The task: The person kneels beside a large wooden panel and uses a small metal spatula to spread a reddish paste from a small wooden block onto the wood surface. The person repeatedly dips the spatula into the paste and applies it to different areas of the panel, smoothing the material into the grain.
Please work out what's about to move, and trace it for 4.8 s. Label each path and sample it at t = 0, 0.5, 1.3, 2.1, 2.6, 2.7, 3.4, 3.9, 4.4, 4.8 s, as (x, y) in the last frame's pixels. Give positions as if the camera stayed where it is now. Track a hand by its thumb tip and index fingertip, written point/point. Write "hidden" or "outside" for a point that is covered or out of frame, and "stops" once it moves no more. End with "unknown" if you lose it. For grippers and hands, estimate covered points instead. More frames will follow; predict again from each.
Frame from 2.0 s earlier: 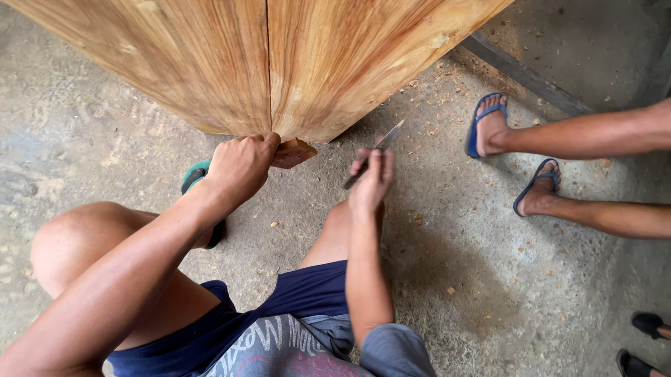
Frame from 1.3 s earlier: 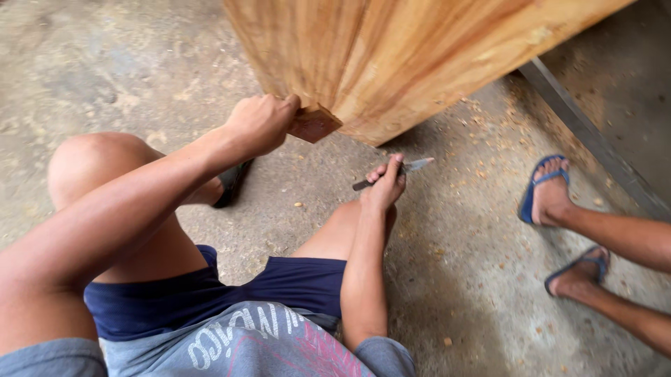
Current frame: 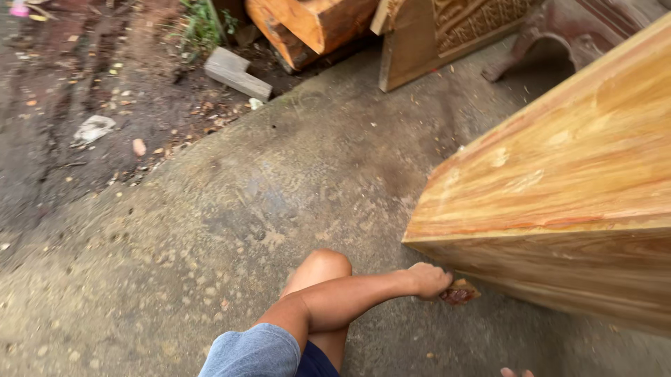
small wooden block with reddish paste: (459, 292) (466, 317) (450, 320) (468, 318) (467, 317) (459, 311) (458, 302) (472, 298) (479, 292) (478, 294)
small metal spatula with dark handle: hidden hidden (537, 354) outside (486, 371) (490, 366) (466, 339) (483, 360) (483, 354) (462, 335)
left hand: (438, 289)/(440, 283) (444, 315)/(445, 305) (434, 319)/(423, 306) (459, 324)/(448, 321) (453, 327)/(448, 317) (449, 323)/(445, 316) (452, 311)/(450, 308) (461, 310)/(460, 306) stops

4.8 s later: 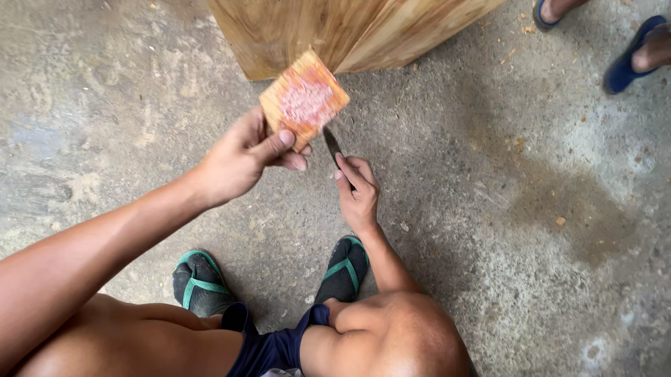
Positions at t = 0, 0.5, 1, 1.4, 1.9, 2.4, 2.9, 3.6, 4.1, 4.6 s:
small wooden block with reddish paste: (304, 99) (309, 117) (311, 122) (309, 121) (311, 125) (279, 141) (270, 180) (283, 171) stops
small metal spatula with dark handle: (337, 155) (361, 171) (354, 168) (343, 180) (337, 171) (422, 124) (434, 95) (421, 55) (427, 42) (457, 37)
left hand: (290, 133)/(298, 123) (299, 145)/(295, 137) (302, 149)/(292, 141) (301, 148)/(292, 142) (301, 154)/(290, 146) (258, 181)/(247, 168) (251, 215)/(226, 205) (276, 204)/(254, 187) (273, 201)/(248, 188) (268, 202)/(246, 187)
right hand: (340, 173)/(341, 155) (364, 183)/(367, 170) (359, 178)/(361, 162) (349, 186)/(351, 168) (344, 183)/(345, 166) (418, 134)/(432, 117) (429, 104)/(441, 91) (417, 71)/(427, 52) (411, 61)/(426, 43) (444, 53)/(457, 42)

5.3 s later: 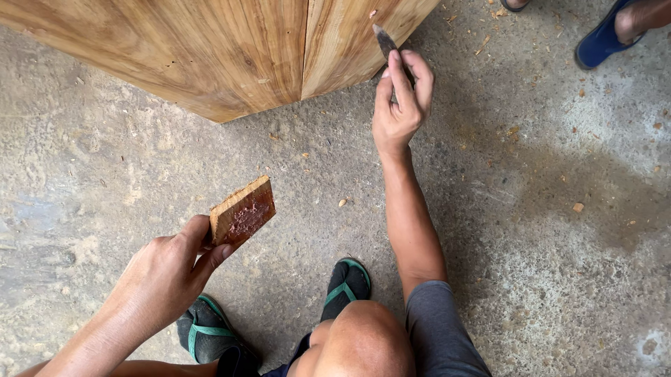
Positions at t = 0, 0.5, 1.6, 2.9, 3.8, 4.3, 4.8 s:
small wooden block with reddish paste: (242, 215) (238, 204) (236, 178) stops
small metal spatula with dark handle: (390, 50) (386, 35) (383, 43) (384, 47) (380, 39) (387, 36) (380, 33)
left hand: (232, 248)/(210, 240) (231, 239)/(210, 230) (230, 219)/(224, 212) (234, 222)/(221, 216) stops
right hand: (390, 71)/(394, 51) (383, 50)/(383, 36) (382, 64)/(386, 44) (386, 66)/(388, 46) (383, 56)/(381, 36) (385, 55)/(382, 37) (381, 52)/(381, 31)

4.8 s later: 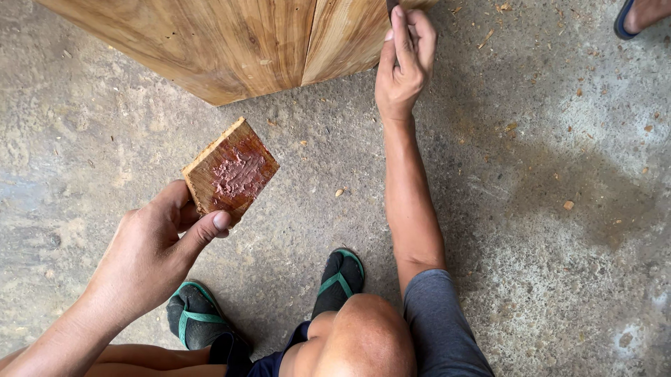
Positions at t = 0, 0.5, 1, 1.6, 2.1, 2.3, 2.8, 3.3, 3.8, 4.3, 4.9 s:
small wooden block with reddish paste: (231, 170) (236, 172) (234, 171) (229, 178) (225, 180) (223, 179) (219, 177) (220, 176) (225, 178) (227, 160) (219, 157)
small metal spatula with dark handle: (393, 10) (380, 27) (395, 38) (365, 37) (371, 43) (376, 44) (374, 47) (364, 32) (363, 35) (328, 114) (283, 183)
left hand: (230, 216)/(208, 209) (234, 216)/(218, 201) (231, 215)/(217, 202) (228, 218)/(209, 213) (226, 221)/(208, 211) (224, 220)/(204, 217) (217, 218)/(198, 209) (217, 219)/(204, 204) (222, 220)/(200, 219) (220, 205)/(207, 195) (211, 199)/(195, 190)
right hand: (392, 32)/(395, 9) (390, 41)/(387, 19) (390, 46)/(386, 26) (353, 46)/(350, 32) (367, 51)/(356, 35) (372, 52)/(360, 34) (374, 51)/(364, 34) (365, 45)/(356, 31) (363, 47)/(350, 29) (334, 123)/(332, 105) (295, 180)/(287, 168)

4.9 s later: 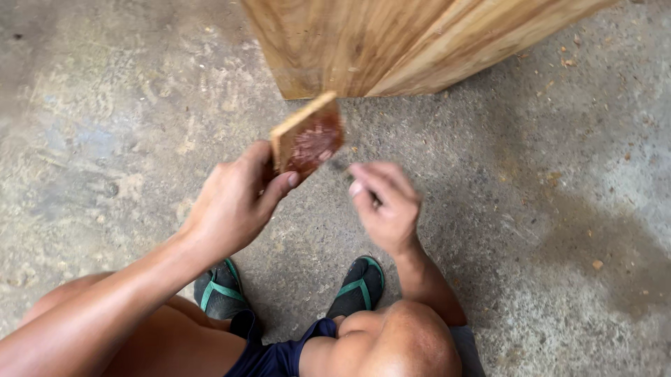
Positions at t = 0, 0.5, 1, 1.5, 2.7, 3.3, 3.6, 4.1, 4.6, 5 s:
small wooden block with reddish paste: (307, 139) (296, 152) (284, 155) (274, 157) (269, 166) (269, 166) (267, 167) (268, 169) (269, 170) (288, 159)
small metal spatula with dark handle: (353, 176) (338, 106) (334, 131) (353, 91) (373, 87) (370, 84) (366, 87) (373, 83) (364, 90) (347, 109)
left hand: (294, 176)/(277, 165) (282, 177)/(268, 162) (319, 209)/(315, 205) (276, 161)/(255, 158) (268, 175)/(250, 160) (267, 176)/(250, 162) (266, 175)/(247, 164) (267, 177)/(247, 164) (266, 176)/(249, 165) (280, 165)/(267, 153)
right hand: (364, 176)/(363, 162) (345, 112)/(350, 100) (342, 128)/(354, 121) (346, 101)/(364, 84) (360, 105)/(376, 92) (352, 100)/(368, 88) (357, 103)/(370, 89) (353, 97)/(369, 87) (346, 102)/(365, 90) (350, 122)/(365, 109)

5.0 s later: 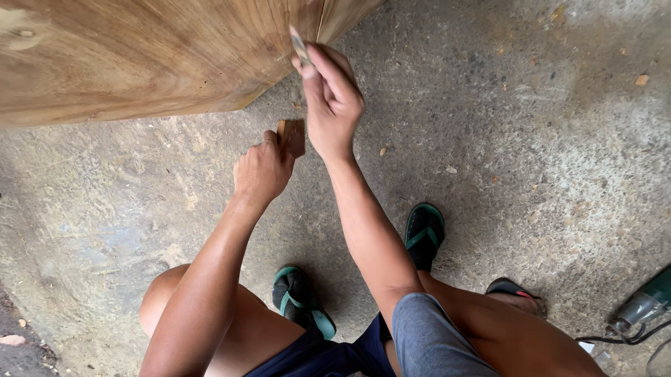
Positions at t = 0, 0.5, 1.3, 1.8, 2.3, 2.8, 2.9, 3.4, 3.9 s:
small wooden block with reddish paste: (291, 137) (339, 66) (318, 112) (298, 130) (280, 147) (285, 144) stops
small metal spatula with dark handle: (305, 58) (380, 107) (328, 114) (232, 78) (254, 65) (245, 47) (246, 47) (258, 48) (240, 43)
left hand: (288, 147)/(271, 144) (327, 98)/(323, 98) (309, 130)/(298, 121) (278, 165)/(270, 162) (282, 147)/(267, 156) (286, 147)/(269, 152) (286, 148)/(268, 152) (280, 151)/(267, 152) (281, 153)/(268, 155)
right hand: (316, 68)/(321, 45) (381, 117)/(385, 99) (325, 117)/(326, 101) (239, 98)/(232, 81) (261, 77)/(238, 65) (261, 62)/(232, 46) (263, 60)/(234, 45) (266, 59)/(244, 45) (259, 56)/(233, 47)

